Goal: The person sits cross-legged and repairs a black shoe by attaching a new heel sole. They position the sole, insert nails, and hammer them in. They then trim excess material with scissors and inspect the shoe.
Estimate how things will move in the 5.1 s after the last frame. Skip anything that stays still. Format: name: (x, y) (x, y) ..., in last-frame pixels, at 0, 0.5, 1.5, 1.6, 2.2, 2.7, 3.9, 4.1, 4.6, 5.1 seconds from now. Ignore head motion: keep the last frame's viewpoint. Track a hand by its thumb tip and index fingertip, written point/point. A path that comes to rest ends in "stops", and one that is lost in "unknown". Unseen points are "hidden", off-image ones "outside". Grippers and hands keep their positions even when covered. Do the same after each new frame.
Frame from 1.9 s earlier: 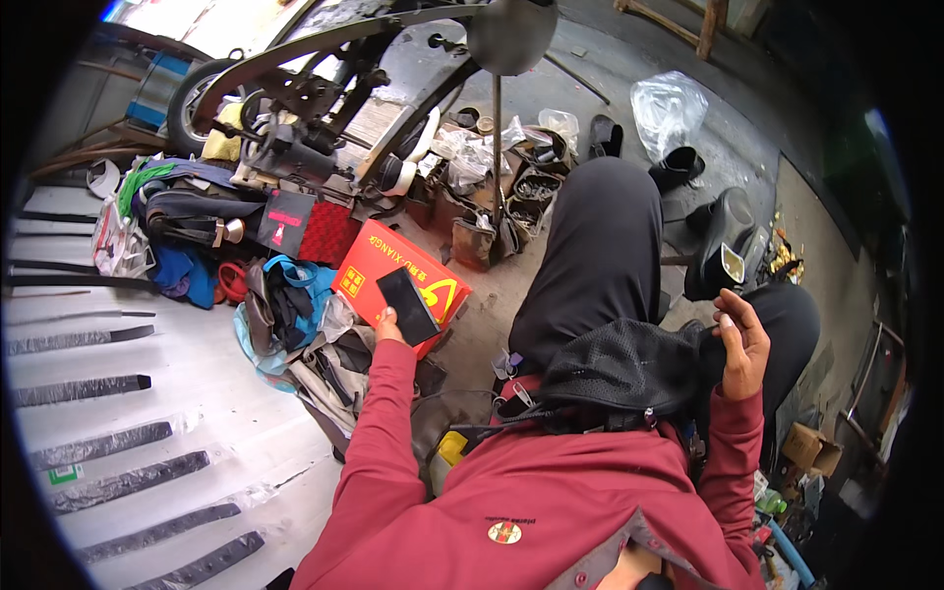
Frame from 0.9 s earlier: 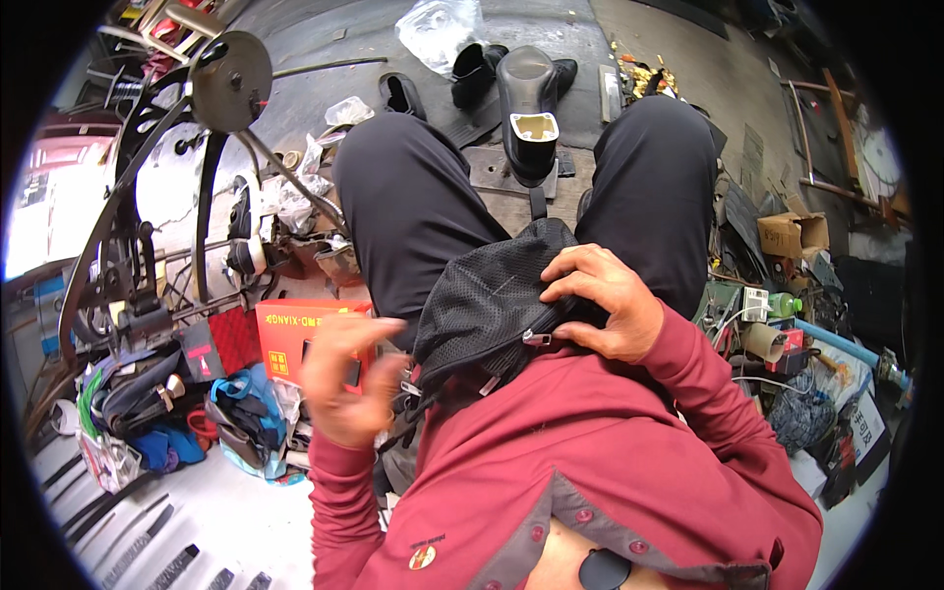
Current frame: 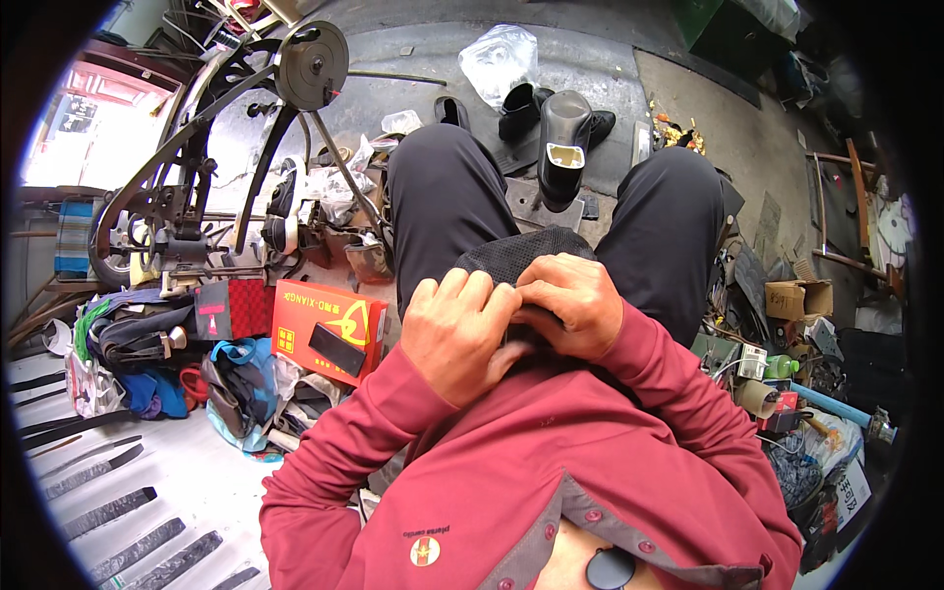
black waist bag: (516, 263) (505, 271) (483, 310) (482, 310) (488, 293) (411, 308) hidden hidden hidden hidden
left hand: (518, 339)/(507, 310) (505, 336)/(486, 331) (439, 397)/(416, 319) (454, 398)/(431, 302) (474, 343)/(494, 255) (431, 366)/(415, 262) (459, 318)/(440, 288) (457, 315)/(438, 291) (441, 309)/(424, 294) (430, 308)/(414, 301)
right hand: (521, 317)/(522, 302) (524, 332)/(526, 316) (522, 343)/(525, 328) (515, 344)/(517, 329) (580, 307)/(586, 283) (608, 486)/(606, 495) (540, 521)/(536, 525) (540, 520)/(535, 523) (534, 513)/(529, 513) (535, 512)/(528, 510)

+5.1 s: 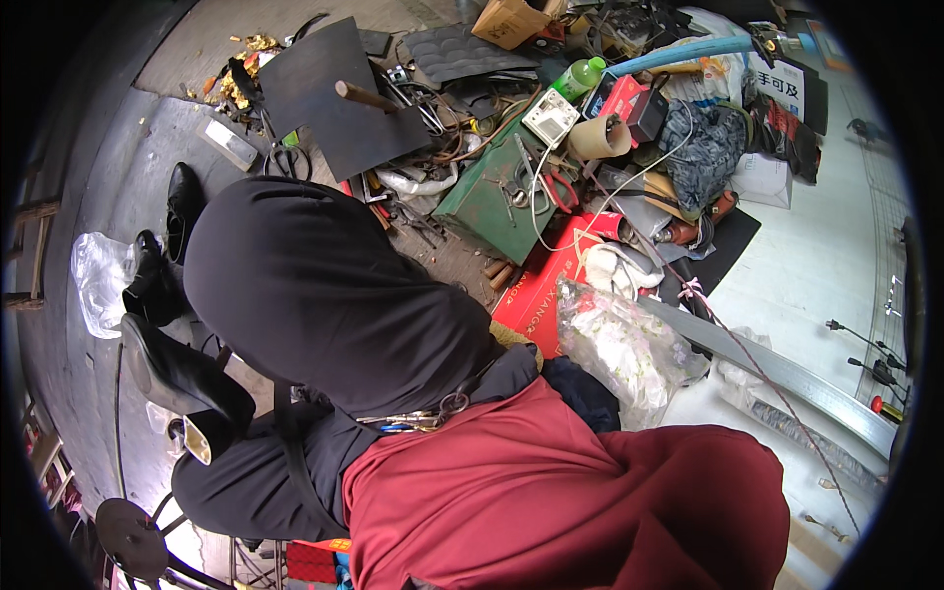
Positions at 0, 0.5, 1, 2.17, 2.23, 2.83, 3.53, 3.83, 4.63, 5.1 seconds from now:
left hand: (333, 497)/(323, 492) (354, 524)/(352, 519) (361, 529)/(366, 523) (292, 556)/(332, 527) (308, 543)/(331, 494) (331, 509)/(341, 479) (364, 466)/(378, 449) (381, 465)/(393, 460) (326, 556)/(339, 545) (252, 529)/(231, 528)
right hand: (556, 439)/(551, 442) (577, 412)/(568, 415) (546, 400)/(545, 395) (460, 407)/(452, 407) (452, 364)/(445, 360) (418, 474)/(441, 474) (368, 416)/(393, 428) (374, 425)/(388, 433) (407, 425)/(413, 405) (142, 365)/(117, 335)

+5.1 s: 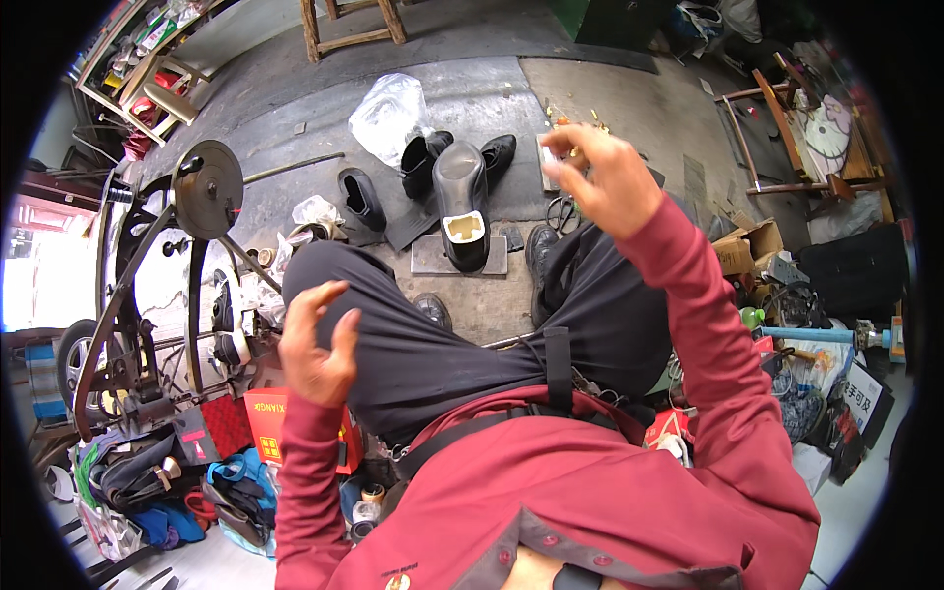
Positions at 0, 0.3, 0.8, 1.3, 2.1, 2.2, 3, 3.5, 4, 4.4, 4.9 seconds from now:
black shoe with open white heel: (462, 202) (462, 202) (435, 211) (424, 242) (422, 267) (432, 275) (451, 208) (444, 184) stops
iron shoe last stand: hidden hidden (462, 245) (457, 256) (454, 267) (461, 285) hidden hidden (474, 231) stops
ribbed black rubber sole piece: (410, 227) (410, 227) (410, 227) (410, 227) (410, 227) (410, 227) (410, 227) (410, 227) (437, 225) (439, 232) (361, 174)
left hand: (349, 317)/(339, 294) (401, 245)/(394, 233) (448, 275)/(439, 247) (457, 258)/(452, 261) (448, 291)/(444, 288) (448, 301)/(451, 299) (499, 237)/(495, 227) (462, 254)/(450, 241) (443, 224)/(424, 209) (444, 233)/(428, 211) (377, 175)/(354, 159)
right hand: (553, 167)/(552, 144) (521, 93)/(524, 91) (528, 107)/(528, 104) (512, 229)/(516, 228) (508, 247)/(517, 246) (524, 222)/(534, 225) (585, 183)/(579, 170) (548, 200)/(534, 179) (548, 213)/(542, 184) (554, 203)/(552, 185) (550, 161)/(543, 139)

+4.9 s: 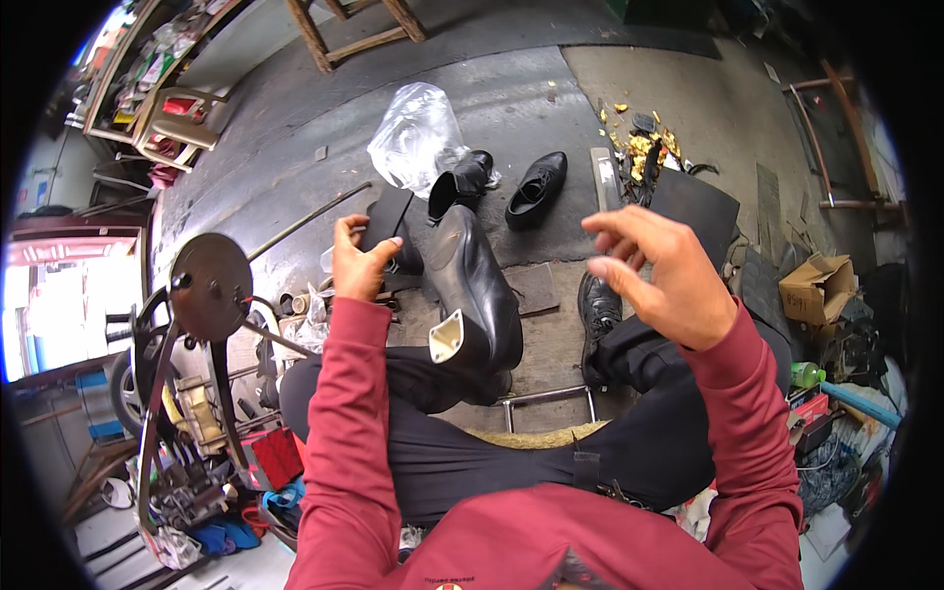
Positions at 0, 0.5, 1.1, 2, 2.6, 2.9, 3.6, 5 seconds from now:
black shoe with open white heel: (472, 295) (472, 295) (484, 268) stops
ribbed black rubber sole piece: (386, 218) (497, 314) (557, 300) (518, 317) (526, 321) (517, 306) (505, 308) (515, 303)
left hand: (396, 240)/(369, 218) (484, 355)/(432, 282) (533, 363)/(499, 324) (514, 374)/(478, 317) (501, 370)/(479, 328) (488, 366)/(480, 328) (472, 322)/(473, 327) (471, 334)/(481, 321)
right hand: (602, 266)/(595, 228) (498, 318)/(494, 285) (561, 288)/(549, 277) (515, 307)/(509, 293) (522, 312)/(516, 298) (512, 294)/(506, 281) (522, 317)/(524, 274) (531, 318)/(528, 272)

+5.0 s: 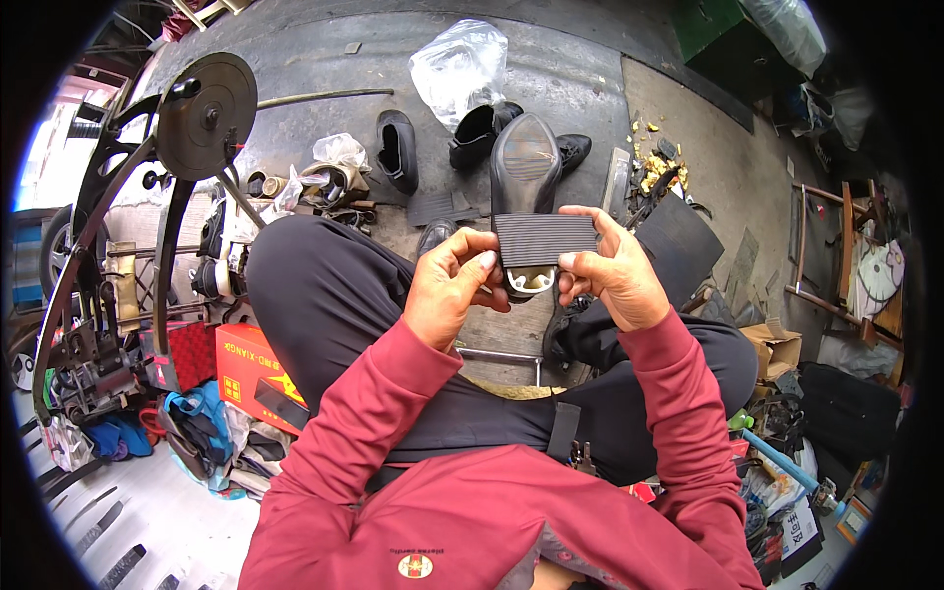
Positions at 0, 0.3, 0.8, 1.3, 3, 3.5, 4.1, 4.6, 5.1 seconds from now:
ribbed black rubber sole piece: (546, 239) (545, 239) (556, 267) (559, 277) (454, 196) (455, 190) (418, 200) (427, 210) (449, 209)
left hand: (490, 254)/(501, 246) (486, 251)/(498, 244) (503, 249)/(515, 241) (502, 266)/(519, 252) (429, 187)/(436, 176) (432, 195)/(442, 189) (398, 189)/(399, 175) (405, 207)/(406, 189) (422, 202)/(423, 188)
right hand: (565, 256)/(562, 216) (566, 256)/(561, 216) (576, 281)/(573, 238) (553, 273)/(551, 255) (728, 415)/(720, 415) (618, 479)/(615, 474) (629, 453)/(623, 454) (645, 479)/(638, 483) (640, 523)/(639, 515)

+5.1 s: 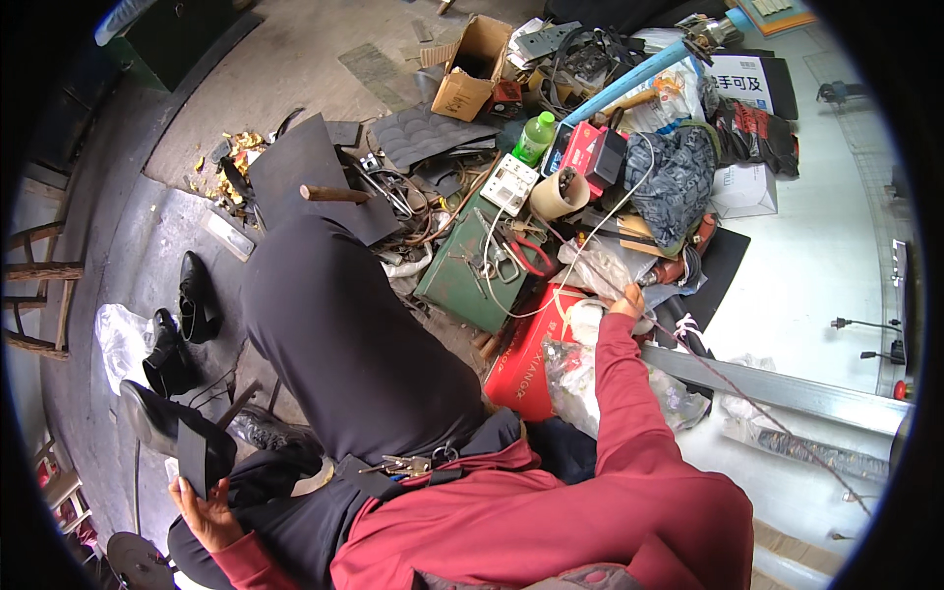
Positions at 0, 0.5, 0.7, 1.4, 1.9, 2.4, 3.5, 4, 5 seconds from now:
ribbed black rubber sole piece: (192, 457) (210, 439) (215, 431) (214, 436) (210, 449) (205, 458) (187, 465) (204, 479) (214, 452)
crumpled beige plastic bag: (597, 270) (595, 363) (568, 384) (101, 223) (148, 383) (197, 380) (190, 374) stops
black ankle boot: (181, 427) (181, 427) (181, 427) (181, 427) (181, 427) (181, 427) (181, 427) (167, 431) (117, 439)
left hand: (181, 484)/(178, 471) (192, 469)/(188, 461) (197, 457)/(198, 455) (209, 442)/(210, 443) (214, 456)/(214, 452) (213, 463)/(212, 462) (201, 476)/(198, 477) (206, 477)/(200, 476) (222, 466)/(214, 464)
right hand: (632, 284)/(625, 277) (641, 359)/(641, 367) (628, 361)/(630, 364) (135, 102)/(137, 107) (138, 319)/(148, 334) (205, 347)/(210, 333) (169, 405)/(157, 407) (195, 433)/(188, 427) (162, 369)/(173, 359)

